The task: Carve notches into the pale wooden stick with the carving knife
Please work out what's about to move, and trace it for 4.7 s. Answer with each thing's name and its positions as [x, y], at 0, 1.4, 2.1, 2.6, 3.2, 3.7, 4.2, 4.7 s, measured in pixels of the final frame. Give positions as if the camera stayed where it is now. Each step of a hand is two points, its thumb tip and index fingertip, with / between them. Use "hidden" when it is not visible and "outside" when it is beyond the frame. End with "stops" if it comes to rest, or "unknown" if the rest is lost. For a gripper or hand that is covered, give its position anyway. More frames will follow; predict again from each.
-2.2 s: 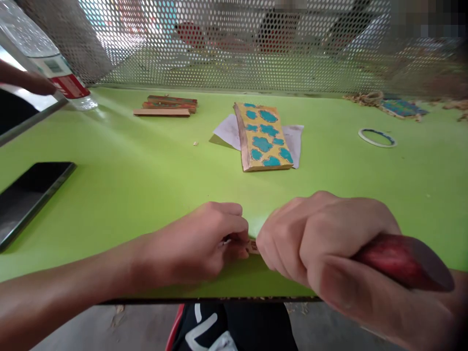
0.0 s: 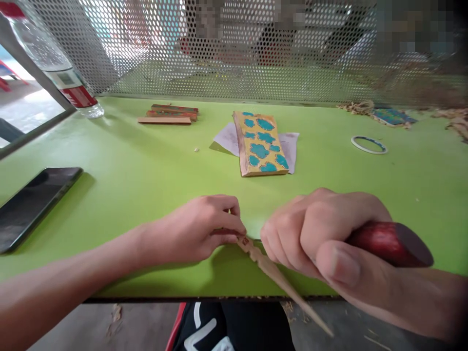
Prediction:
pale notched wooden stick: [268, 266] [246, 291] [246, 289] [246, 288] [244, 279] [245, 277] [244, 279] hidden
red-handled carving knife: hidden hidden [321, 191] [342, 226] [345, 218] [337, 223] [323, 247] [327, 229]
left hand: [238, 236]/[243, 247] [249, 268]/[227, 267] [253, 271]/[234, 270] [252, 275]/[225, 265] [253, 259]/[242, 233] [252, 246]/[238, 240] [248, 252]/[239, 240] unknown

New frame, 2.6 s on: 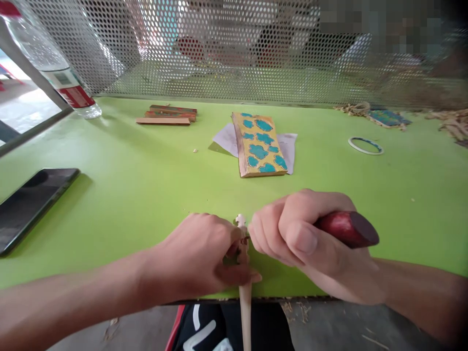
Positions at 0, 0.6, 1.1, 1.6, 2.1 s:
pale notched wooden stick: [245, 289] [243, 279] [243, 278] [243, 279] hidden
red-handled carving knife: [338, 226] [341, 218] [333, 223] [320, 246] [324, 229]
left hand: [251, 275]/[224, 265] [252, 259]/[241, 233] [250, 246]/[237, 241] [247, 252]/[238, 240] unknown
right hand: [290, 238]/[309, 270] [299, 225]/[309, 261] [286, 245]/[311, 266] [234, 263]/[302, 280] [245, 224]/[297, 253]

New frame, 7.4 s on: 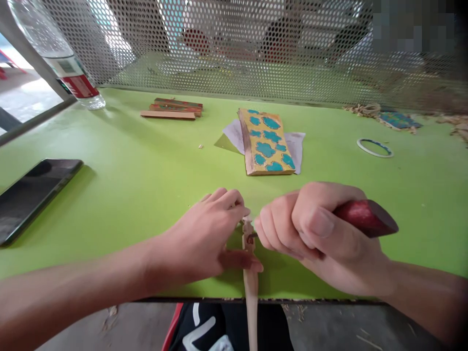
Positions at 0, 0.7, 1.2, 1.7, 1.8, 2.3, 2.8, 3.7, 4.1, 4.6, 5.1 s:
pale notched wooden stick: [251, 279] [250, 279] [251, 279] [249, 279] [250, 278] [242, 252] [233, 207] [227, 195] stops
red-handled carving knife: [356, 216] [355, 216] [352, 240] [312, 207] [314, 195] [307, 158] [290, 196] [270, 205] [269, 206] [265, 210] [266, 210]
left hand: [265, 263]/[242, 236] [261, 260]/[245, 235] [257, 252]/[238, 245] [256, 266]/[244, 233] [256, 266]/[244, 225] [259, 262]/[225, 257] [224, 210]/[218, 215] [227, 200]/[221, 218] stops

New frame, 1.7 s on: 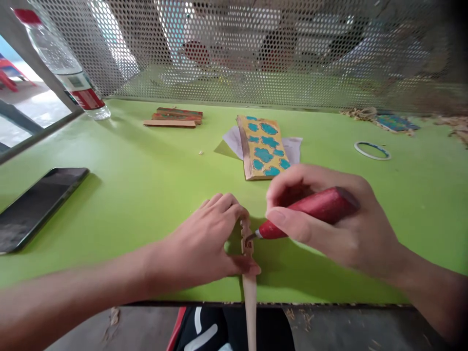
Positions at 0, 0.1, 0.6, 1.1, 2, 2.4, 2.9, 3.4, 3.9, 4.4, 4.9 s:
pale notched wooden stick: [249, 283] [250, 282] [242, 256] [232, 212] [227, 199] [228, 199] [229, 198] stops
red-handled carving knife: [303, 212] [305, 200] [301, 164] [286, 200] [269, 209] [268, 210] [264, 214] [266, 214] [265, 215] [270, 204] [266, 216]
left hand: [256, 269]/[244, 237] [256, 269]/[244, 229] [259, 266]/[226, 261] [224, 214]/[218, 219] [227, 205]/[221, 223] [228, 206]/[223, 223] [227, 205]/[223, 220] [228, 206]/[222, 221] [227, 206]/[224, 218] [227, 206]/[223, 218] [224, 211]/[223, 209]
right hand: [266, 215]/[277, 214] [268, 203]/[281, 193] [305, 148]/[286, 144] [276, 185]/[246, 174] [270, 222]/[241, 198] [281, 225]/[243, 197] [279, 228]/[240, 198] [281, 230]/[241, 201] [281, 230]/[241, 200] [258, 207]/[234, 195] [275, 235]/[240, 203]

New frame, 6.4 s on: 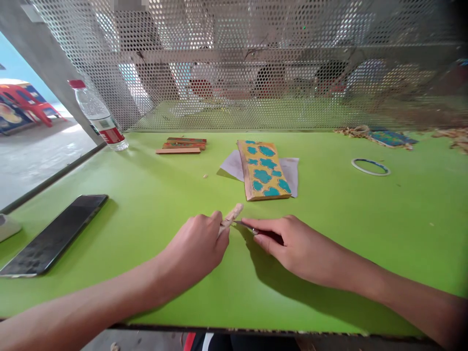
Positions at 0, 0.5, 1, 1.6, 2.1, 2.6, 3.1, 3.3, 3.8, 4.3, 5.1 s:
pale notched wooden stick: [230, 218] [232, 222] [251, 261] [258, 283] [260, 285] [267, 280] [267, 278] [268, 279] stops
red-handled carving knife: [271, 236] [275, 234] [301, 206] [310, 193] [317, 197] [341, 231] [343, 241] [360, 282] [372, 299] [291, 275] hidden
left hand: [223, 226]/[218, 238] [233, 226]/[218, 240] [243, 270]/[235, 265] [250, 283]/[238, 280] [251, 284]/[243, 290] [259, 283]/[251, 295] [259, 282]/[247, 292] [258, 278]/[246, 295] [258, 283]/[245, 297] [259, 280]/[252, 294] [258, 277]/[250, 296]
right hand: [254, 234]/[236, 225] [261, 236]/[244, 221] [287, 214]/[285, 196] [293, 201]/[296, 183] [297, 198]/[311, 218] [305, 238]/[342, 269] [318, 268]/[338, 284] unknown

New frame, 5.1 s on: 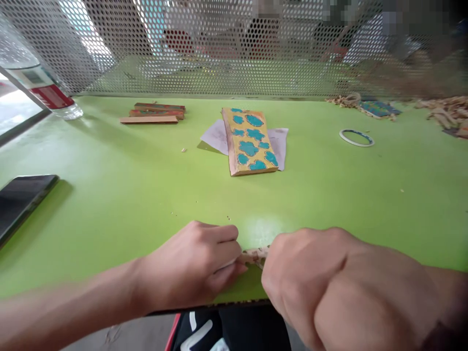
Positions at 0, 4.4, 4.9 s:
red-handled carving knife: hidden [274, 249] [265, 247]
left hand: [238, 255]/[230, 273] [240, 247]/[235, 260] [239, 249]/[235, 261]

